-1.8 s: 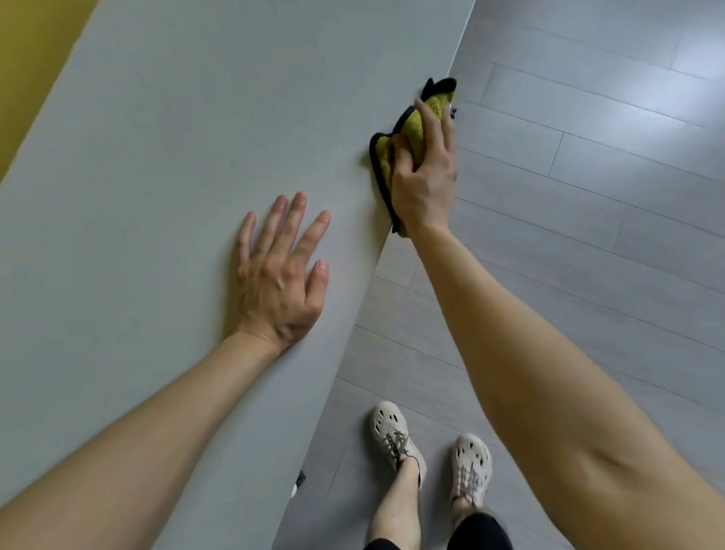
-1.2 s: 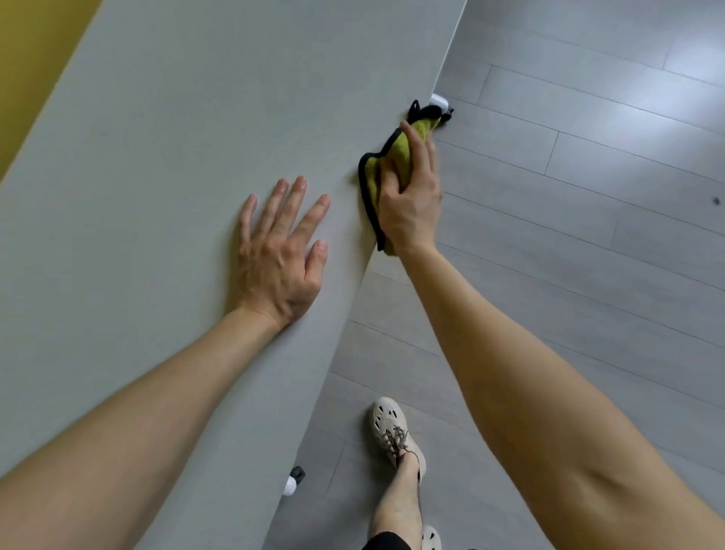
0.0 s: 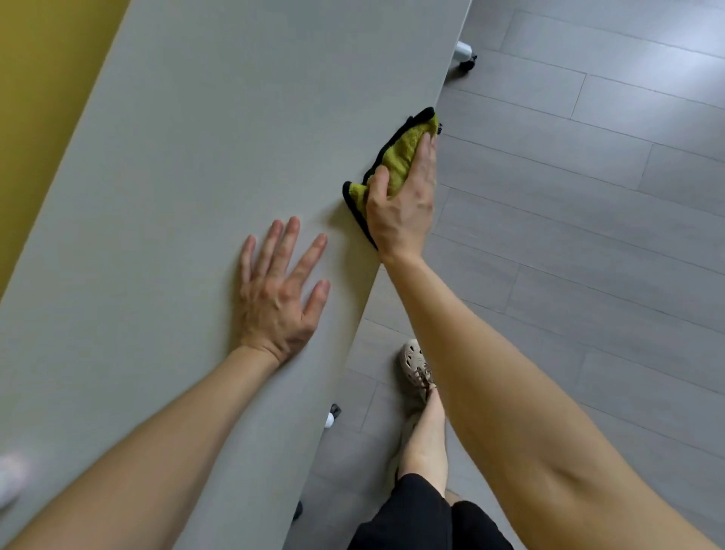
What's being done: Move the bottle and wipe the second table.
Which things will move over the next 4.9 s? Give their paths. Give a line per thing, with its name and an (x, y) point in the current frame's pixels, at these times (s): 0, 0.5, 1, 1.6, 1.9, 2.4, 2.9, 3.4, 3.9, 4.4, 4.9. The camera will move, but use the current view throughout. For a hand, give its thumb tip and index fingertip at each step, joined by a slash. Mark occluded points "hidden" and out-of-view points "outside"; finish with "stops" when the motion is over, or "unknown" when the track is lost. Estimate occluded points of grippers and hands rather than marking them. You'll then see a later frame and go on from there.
yellow-green cloth with black trim: (394, 170) (383, 211) (375, 237) (342, 324) (296, 473) outside outside outside outside outside outside
left hand: (322, 277)/(318, 232) (315, 273)/(317, 233) (319, 283)/(319, 233) (266, 392)/(274, 343) (239, 496)/(242, 448) (238, 490)/(240, 443) (242, 492)/(244, 443) outside outside outside outside
right hand: (384, 168)/(429, 138) (377, 211)/(405, 164) (354, 226)/(382, 191) (322, 321)/(343, 283) (276, 471)/(291, 433) outside outside/(264, 548) outside/(264, 538) outside outside outside

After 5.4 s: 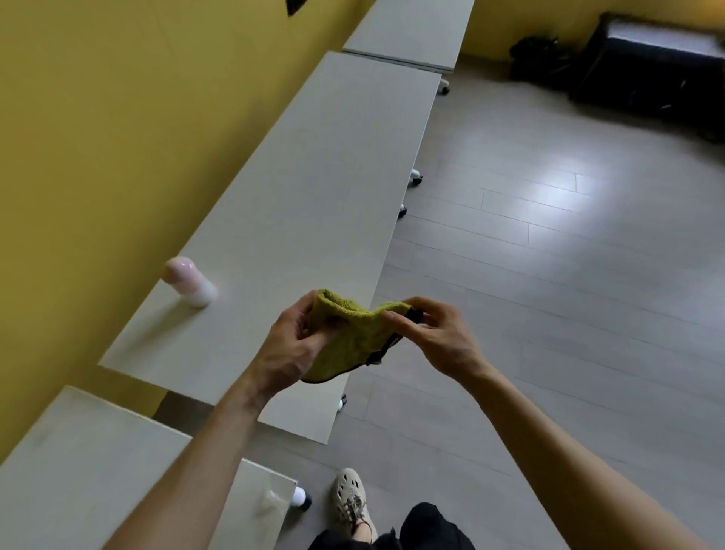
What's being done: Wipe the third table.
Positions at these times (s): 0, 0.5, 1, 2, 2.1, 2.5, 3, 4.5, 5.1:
yellow-green cloth with black trim: (349, 337) (307, 314) (263, 336) (127, 380) (132, 375) (158, 375) (164, 376) (141, 366) (162, 377)
left hand: (337, 323)/(343, 316) (275, 294)/(269, 295) (268, 341)/(232, 321) (139, 387)/(117, 392) (154, 378)/(136, 377) (160, 363)/(150, 394) (152, 357)/(154, 382) (131, 357)/(114, 380) (152, 366)/(141, 391)
right hand: (384, 314)/(386, 316) (348, 280)/(342, 275) (229, 314)/(242, 316) (230, 337)/(228, 315) (232, 336)/(227, 316) (233, 336)/(225, 315) (201, 347)/(181, 339) (201, 342)/(184, 336) (241, 358)/(217, 343)

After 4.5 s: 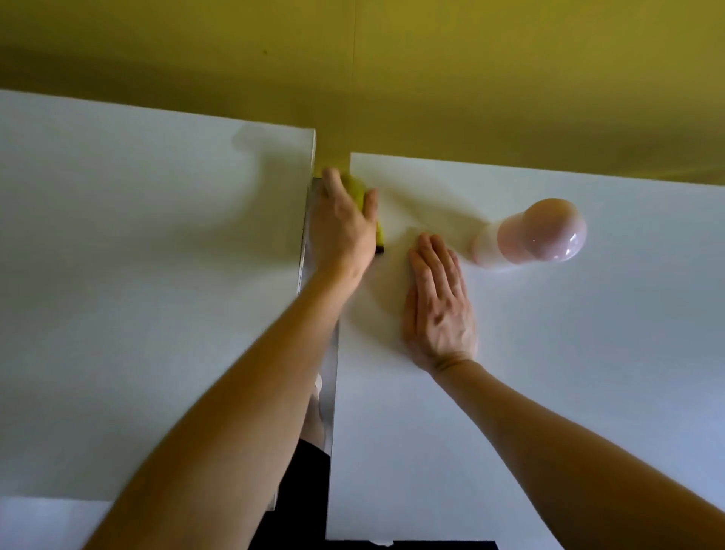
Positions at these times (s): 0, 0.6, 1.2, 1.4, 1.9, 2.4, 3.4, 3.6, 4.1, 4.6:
yellow-green cloth with black trim: (360, 204) (354, 245) (341, 343) (335, 432) (337, 478) (326, 447) (335, 443) (346, 342) (339, 336) (347, 252)
left hand: (369, 188)/(334, 180) (364, 229)/(329, 225) (351, 331)/(322, 321) (349, 423)/(319, 414) (358, 466)/(327, 460) (341, 430)/(306, 423) (352, 431)/(316, 422) (362, 330)/(320, 317) (356, 320)/(321, 313) (366, 239)/(332, 231)
right hand: (418, 282)/(419, 249) (411, 353)/(423, 306) (407, 366)/(420, 317) (408, 364)/(421, 318) (415, 400)/(436, 354) (408, 360)/(424, 316) (417, 381)/(434, 336) (418, 382)/(435, 338) (377, 256)/(384, 213) (405, 255)/(411, 217)

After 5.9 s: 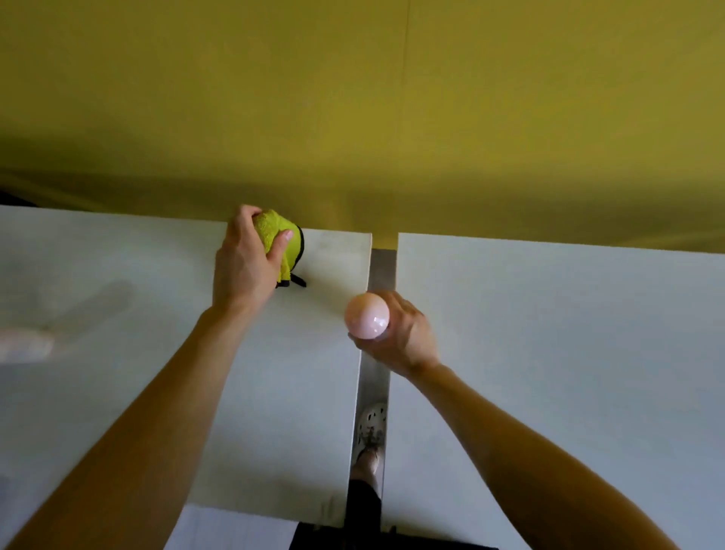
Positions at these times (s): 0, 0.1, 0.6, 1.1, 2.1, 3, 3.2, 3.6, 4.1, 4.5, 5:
yellow-green cloth with black trim: (278, 243) (245, 246) (397, 224) (476, 266) (476, 250) (451, 244) (467, 253) (485, 246) (482, 246) (427, 252) (528, 255)
pink and white bottle: (369, 319) (319, 328) (302, 334) stops
left hand: (289, 230)/(259, 216) (255, 231)/(223, 219) (418, 219)/(398, 188) (422, 271)/(414, 256) (422, 291)/(421, 277) (438, 303)/(422, 283) (443, 312)/(418, 286) (442, 302)/(420, 278) (442, 301)/(419, 276) (438, 300)/(418, 277) (443, 294)/(434, 271)
right hand: (354, 336)/(370, 296) (308, 350)/(320, 305) (445, 259)/(450, 231) (475, 270)/(478, 248) (474, 233)/(481, 238) (438, 249)/(454, 242) (455, 253)/(469, 246) (471, 249)/(484, 240) (466, 250)/(481, 242) (418, 232)/(419, 225) (511, 242)/(528, 245)

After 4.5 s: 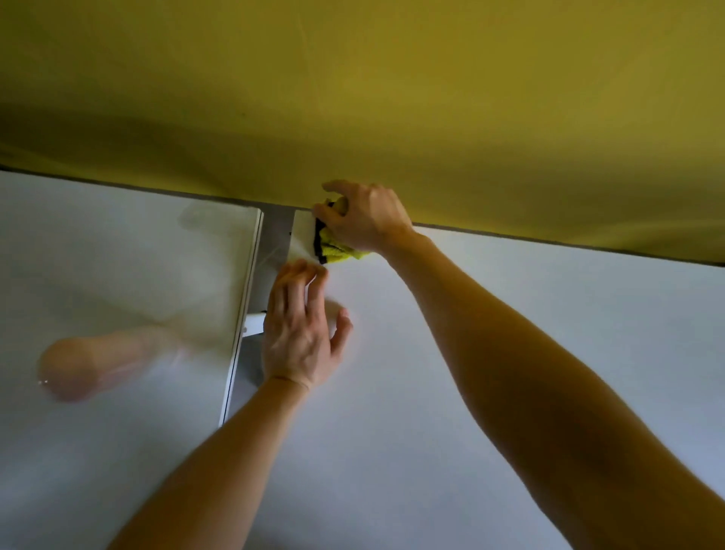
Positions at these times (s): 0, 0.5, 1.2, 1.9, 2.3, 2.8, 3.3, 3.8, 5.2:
yellow-green cloth with black trim: (335, 235) (462, 248) (608, 266) (640, 276) (620, 276) (526, 263) (570, 262) outside outside
left hand: (338, 303)/(315, 270) (344, 296)/(336, 264) (366, 313)/(347, 279) (524, 329)/(511, 292) (530, 331)/(515, 293) (531, 332)/(517, 294) (528, 333)/(515, 296) (530, 335)/(518, 298) (712, 337)/(704, 298)
right hand: (317, 207)/(328, 195) (437, 230)/(467, 232) (615, 246)/(613, 255) (646, 260)/(638, 260) (621, 263)/(614, 250) (520, 256)/(525, 235) (569, 250)/(579, 254) (710, 271)/(705, 277) outside

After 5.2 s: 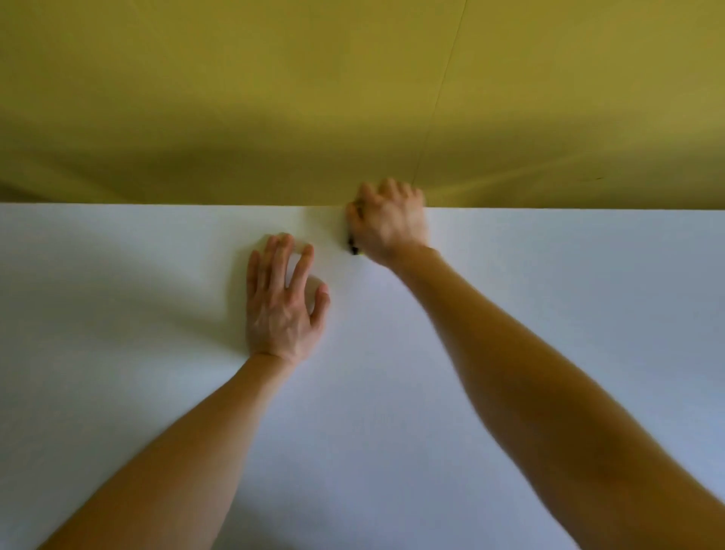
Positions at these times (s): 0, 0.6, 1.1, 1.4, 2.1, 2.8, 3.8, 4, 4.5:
yellow-green cloth with black trim: (357, 227) (340, 221) (449, 211) (426, 222) (635, 229) (632, 221) (551, 228) outside (689, 227)
left hand: (314, 278)/(303, 243) (317, 274)/(303, 238) (330, 274)/(322, 243) (330, 275)/(326, 251) (469, 285)/(448, 259) (478, 285)/(458, 254) (513, 292)/(499, 261) (652, 294)/(630, 256) (679, 292)/(661, 251)
right hand: (357, 201)/(370, 204) (337, 198)/(351, 206) (456, 198)/(459, 207) (429, 204)/(432, 205) (645, 207)/(645, 211) (634, 202)/(646, 211) (563, 212)/(562, 210) outside (701, 208)/(693, 204)

